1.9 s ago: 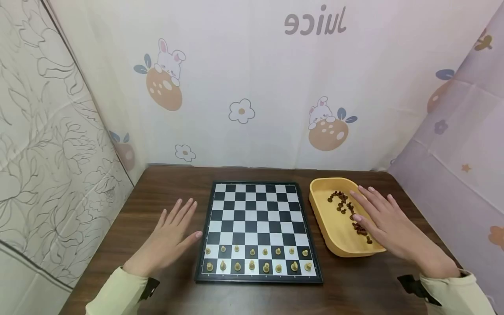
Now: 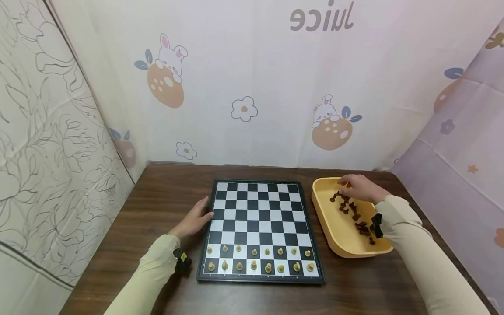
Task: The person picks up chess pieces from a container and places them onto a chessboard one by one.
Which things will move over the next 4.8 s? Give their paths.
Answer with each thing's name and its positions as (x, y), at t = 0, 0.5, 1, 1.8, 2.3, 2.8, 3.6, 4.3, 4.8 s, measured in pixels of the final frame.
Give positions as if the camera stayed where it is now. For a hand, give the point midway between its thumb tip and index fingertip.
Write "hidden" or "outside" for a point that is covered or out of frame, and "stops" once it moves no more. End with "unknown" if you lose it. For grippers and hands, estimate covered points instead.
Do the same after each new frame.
tall dark brown chess piece: (333, 198) (333, 198) (333, 197) (333, 196) (336, 191) (330, 181) (308, 175) (288, 175) (276, 175)
right hand: (347, 188) (345, 191) (341, 194) (342, 194) (344, 189) (339, 179) (317, 173) (297, 172) (283, 172)

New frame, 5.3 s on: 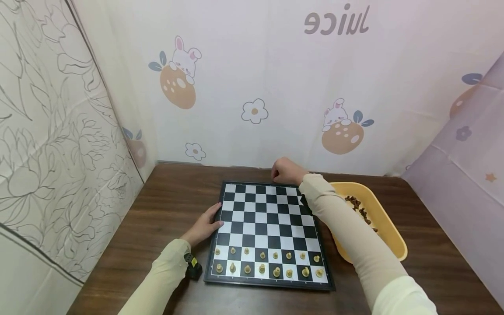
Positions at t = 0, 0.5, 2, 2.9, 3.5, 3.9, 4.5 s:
tall dark brown chess piece: (273, 181) (264, 183) (260, 187) stops
right hand: (281, 180) (273, 182) (268, 187) (280, 179) (300, 178) (319, 177) (342, 176)

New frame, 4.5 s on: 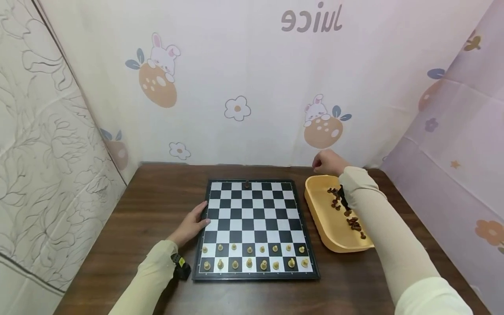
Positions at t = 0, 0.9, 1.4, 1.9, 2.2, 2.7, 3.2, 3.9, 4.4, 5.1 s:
tall dark brown chess piece: hidden (336, 193) (336, 193) (336, 193) (337, 193) (338, 193) (337, 189) (329, 183) (318, 178) (304, 176)
right hand: (323, 169) (342, 181) (344, 190) (346, 197) (349, 198) (348, 197) (350, 190) (339, 180) (327, 176) (313, 172)

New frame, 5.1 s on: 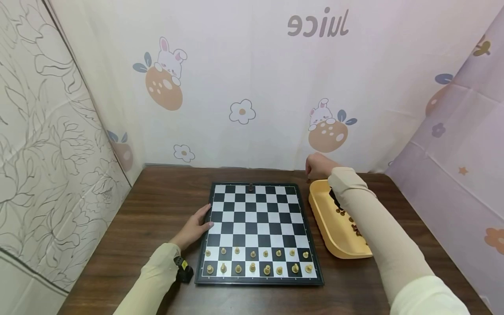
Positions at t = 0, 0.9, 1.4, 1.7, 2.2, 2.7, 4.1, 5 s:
tall dark brown chess piece: (308, 179) (293, 180) (285, 181) (279, 180) (272, 182) (264, 184) (260, 187) (261, 188)
right hand: (317, 176) (303, 177) (293, 179) (288, 180) (280, 182) (272, 183) (267, 187) (271, 186)

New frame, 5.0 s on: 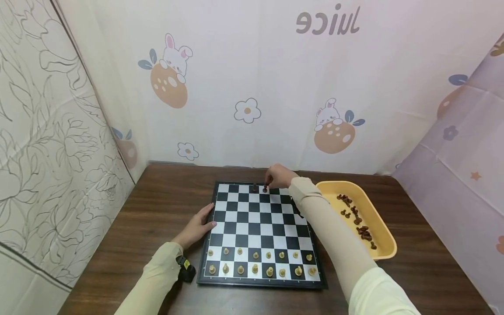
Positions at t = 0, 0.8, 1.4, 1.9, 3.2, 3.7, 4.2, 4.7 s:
dark brown chess pawn: (343, 213) (343, 213) (343, 213) (343, 213) (344, 211) (343, 211) (344, 210) (342, 202)
right hand: (276, 187) (298, 183) (338, 186) (347, 194) (353, 210) (351, 212) (353, 210) (351, 202)

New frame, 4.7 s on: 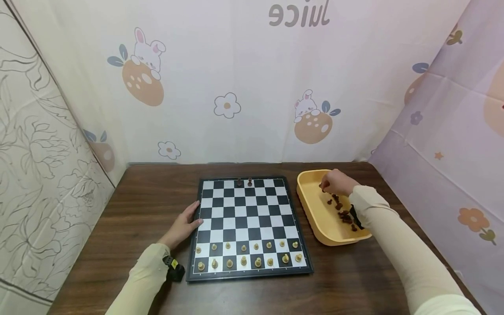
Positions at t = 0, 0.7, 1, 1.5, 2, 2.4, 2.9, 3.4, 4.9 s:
dark brown chess pawn: (323, 191) (311, 181) (304, 179) (289, 180) (284, 184) (282, 188) stops
right hand: (331, 190) (319, 181) (312, 179) (297, 180) (292, 185) (290, 189) (288, 190) (287, 190) (305, 177)

